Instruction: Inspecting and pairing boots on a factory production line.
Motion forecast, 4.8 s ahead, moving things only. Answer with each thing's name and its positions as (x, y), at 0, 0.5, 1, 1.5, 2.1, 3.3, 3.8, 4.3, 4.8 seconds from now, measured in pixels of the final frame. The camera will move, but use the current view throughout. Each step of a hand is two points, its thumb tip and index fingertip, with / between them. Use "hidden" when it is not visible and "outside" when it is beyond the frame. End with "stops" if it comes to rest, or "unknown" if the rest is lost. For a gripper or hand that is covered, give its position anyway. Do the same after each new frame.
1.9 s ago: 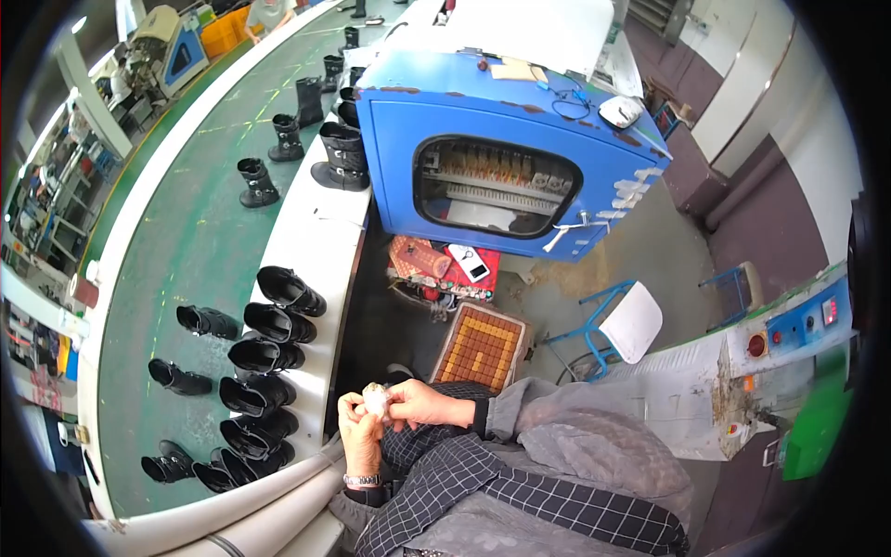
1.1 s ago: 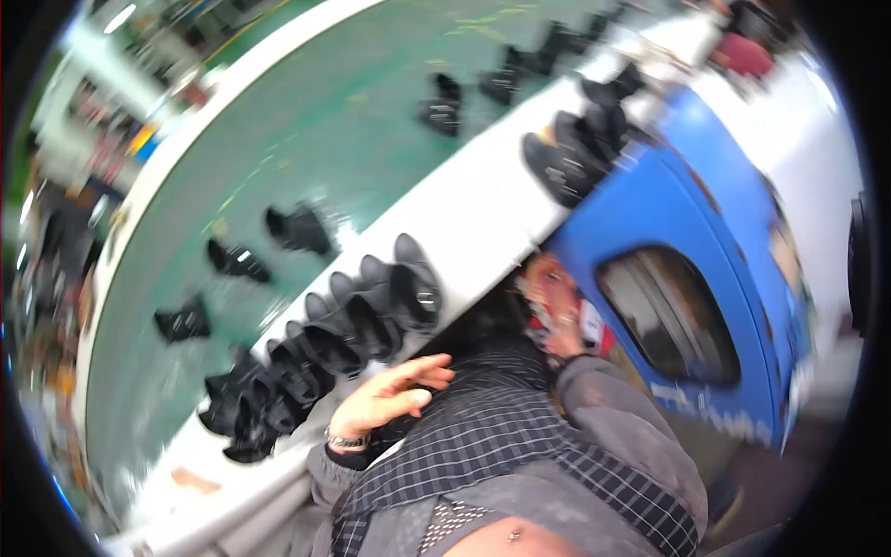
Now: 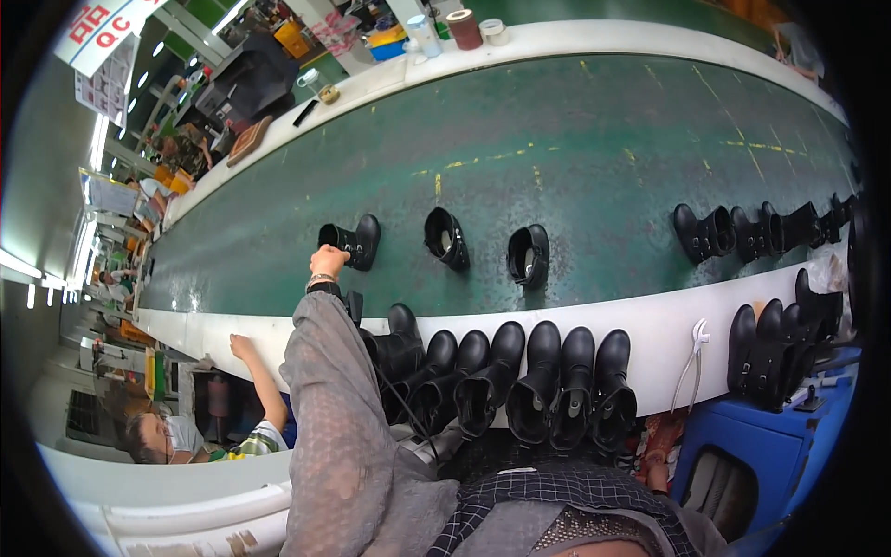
black buckled boot: (354, 244) (350, 244) (392, 232) (410, 232) (631, 242) (643, 253) (683, 271) (692, 383) (679, 400)
black buckled boot: (447, 238) (447, 238) (447, 238) (448, 244) (671, 252) (687, 297) stops
left hand: (347, 255)/(339, 254) (339, 251)/(339, 256) (417, 232)/(410, 243) (433, 241)/(422, 248) (655, 251)/(644, 255) (564, 455)/(566, 440) (573, 411)/(571, 402) (593, 422)/(592, 414) (596, 409)/(587, 390)
right hand: (648, 461)/(646, 458) (647, 450)/(647, 447) (640, 441)/(635, 442) (653, 424)/(652, 424) (659, 428)/(662, 424) (644, 271)/(655, 256) (693, 271)/(690, 260) (710, 397)/(701, 379) (687, 406)/(683, 391)

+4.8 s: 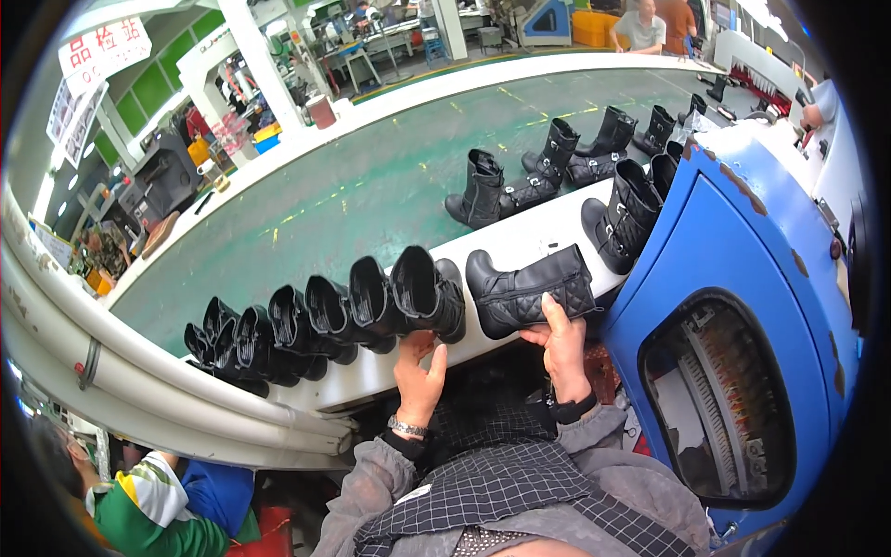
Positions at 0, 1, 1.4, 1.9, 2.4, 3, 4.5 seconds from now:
black buckled boot: (529, 292) (545, 287) (577, 268) (575, 288) (523, 325) (523, 330) (518, 336)
black buckled boot: (429, 292) (431, 287) (448, 269) (427, 332) (402, 360) (395, 360) (407, 370)
left hand: (444, 347)/(424, 330) (466, 309)/(455, 294) (478, 293)/(466, 268) (455, 367)/(441, 319) (421, 382)/(418, 353) (426, 394)/(418, 357) (431, 392)/(433, 371)
right hand: (546, 296)/(539, 292) (539, 303)/(533, 286) (584, 291)/(557, 262) (582, 335)/(543, 288) (527, 357)/(496, 341) (521, 372)/(498, 338) (524, 362)/(497, 355)

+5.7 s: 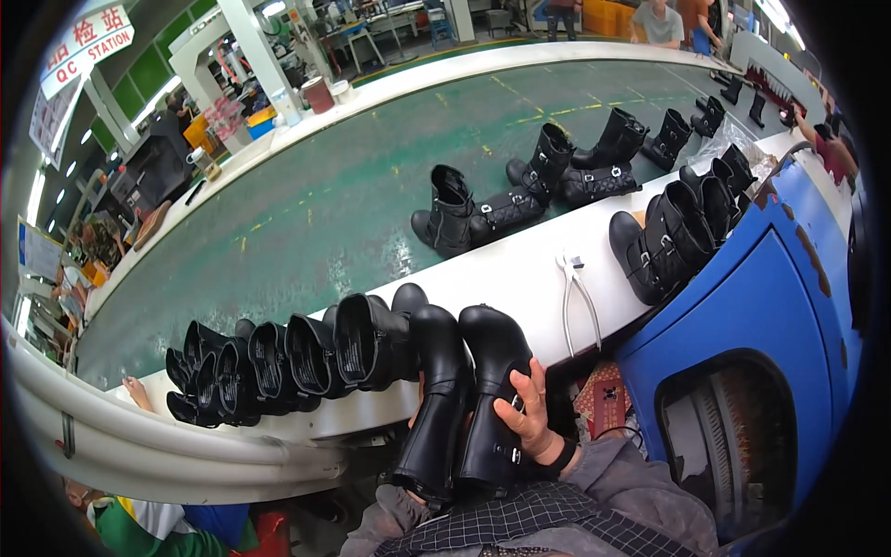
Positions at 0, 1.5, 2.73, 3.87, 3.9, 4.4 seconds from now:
black buckled boot: (494, 390) (504, 339) (473, 313) (478, 255) (481, 255) (502, 282)
black buckled boot: (436, 397) (446, 352) (432, 335) (432, 260) (434, 260) (444, 283)
left hand: (412, 498)/(401, 474) (501, 383)/(471, 350) (489, 388)/(457, 342) (456, 373)/(456, 359) (456, 374)/(457, 360) (454, 382)/(463, 370)
right hand: (484, 415)/(491, 404) (499, 387)/(510, 333) (469, 389)/(451, 335) (413, 191)/(439, 185) (413, 192)/(439, 185) (445, 236)/(489, 225)

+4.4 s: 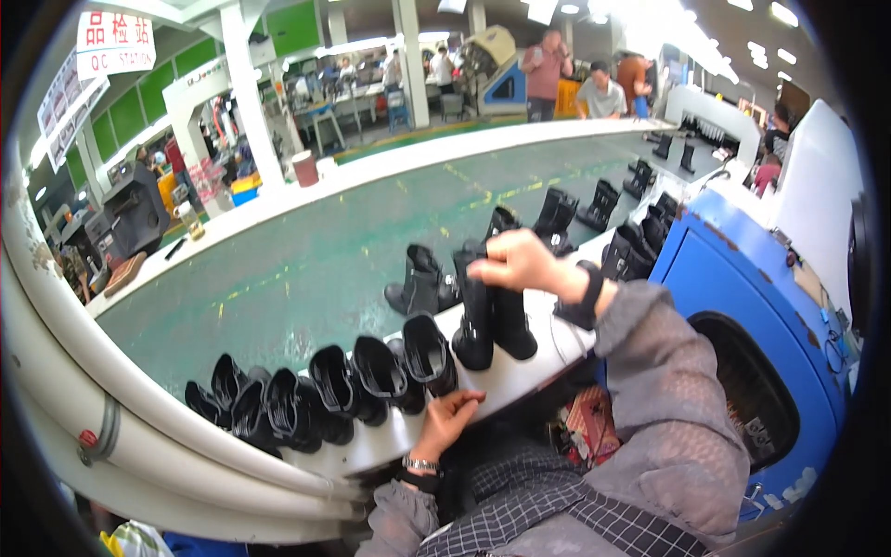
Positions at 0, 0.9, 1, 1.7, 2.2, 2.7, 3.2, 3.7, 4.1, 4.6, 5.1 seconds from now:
black buckled boot: (510, 309) (506, 136) (429, 160) (359, 297) (352, 289) stops
black buckled boot: (416, 281) (416, 281) (416, 281) (416, 281) (416, 281) (416, 281) (416, 281) (416, 281) (402, 277) (520, 320) (539, 328)
black buckled boot: (473, 309) (440, 126) (377, 157) (328, 300) (321, 296) stops
left hand: (474, 401)/(479, 392) (471, 402)/(479, 398) (471, 401)/(478, 398) (477, 420)/(478, 419) (467, 402)/(473, 402) (459, 399)/(467, 402) (472, 397)/(476, 398) (471, 407)/(476, 405) (479, 407)/(481, 402) (466, 408)/(470, 405) (454, 423)/(453, 420)
right hand: (474, 273)/(503, 265) (414, 21)/(467, 36) (362, 77)/(405, 81) (320, 300)/(318, 290) (491, 273)/(366, 220) (796, 411)/(772, 487) (745, 396)/(681, 350) (396, 314)/(397, 264) (416, 253)/(421, 250) (553, 300)/(558, 294) (568, 332)/(565, 307)

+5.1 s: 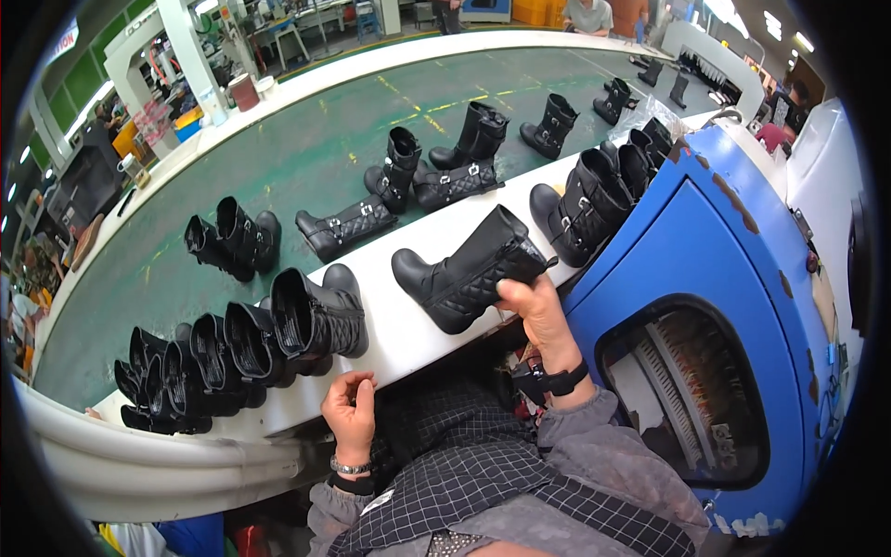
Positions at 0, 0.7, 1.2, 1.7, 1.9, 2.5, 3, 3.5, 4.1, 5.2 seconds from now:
black buckled boot: (469, 272) (470, 285) (481, 287) (508, 276) (511, 272) (517, 269) (531, 259) (533, 258) (440, 247) (262, 163)
black buckled boot: (319, 315) (319, 315) (330, 301) (374, 300) (379, 292) (389, 292) (393, 292) (408, 282) (410, 300) (240, 157)
left hand: (365, 381)/(365, 377) (370, 359)/(332, 336) (371, 318)/(345, 304) (372, 322)/(355, 305) (373, 319)/(361, 304) (380, 320)/(375, 305) (379, 335)/(377, 304) (416, 334)/(385, 299) (432, 351)/(408, 315) (412, 343)/(408, 332)
right hand: (500, 285)/(503, 249) (488, 301)/(470, 295) (493, 310)/(472, 306) (508, 311)/(484, 301) (510, 310)/(484, 301) (515, 311)/(489, 300) (524, 319)/(505, 284) (515, 322)/(517, 274) (463, 373)/(461, 287) (249, 153)/(269, 140)

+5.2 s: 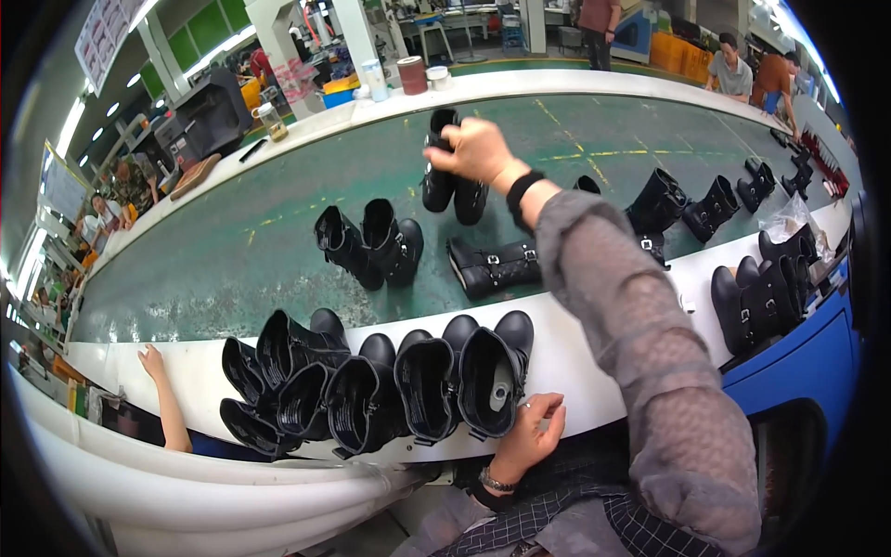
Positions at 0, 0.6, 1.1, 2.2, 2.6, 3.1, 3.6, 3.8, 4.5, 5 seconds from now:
black buckled boot: (471, 181) (455, 204) stops
black buckled boot: (494, 267) (492, 265) (470, 262) (611, 247) (701, 237) stops
black buckled boot: (440, 164) (407, 204) stops
black buckled boot: (585, 188) (585, 188) (585, 188) (585, 188) (523, 222) (606, 326) (618, 331) (618, 331) (618, 331) hidden
black buckled boot: (653, 203) (653, 203) (653, 203) (653, 203) (653, 203) (653, 203) (622, 205) (620, 201) (708, 216) (629, 307)
left hand: (565, 408)/(564, 397) (560, 402)/(553, 376) (556, 398)/(544, 367) (556, 395)/(550, 376) (555, 396)/(550, 379) (558, 396)/(551, 375) (559, 396)/(546, 363) (591, 397)/(570, 345) (650, 354)/(636, 311) (599, 391)/(588, 343)
right hand: (433, 155)/(456, 147) (541, 273)/(561, 260) (495, 259)/(501, 255) (633, 192)/(643, 159) (523, 227)/(532, 214) (645, 362)/(648, 336) (639, 211)/(649, 185) (637, 190)/(642, 187) (795, 207)/(780, 195) (726, 299)/(703, 292)

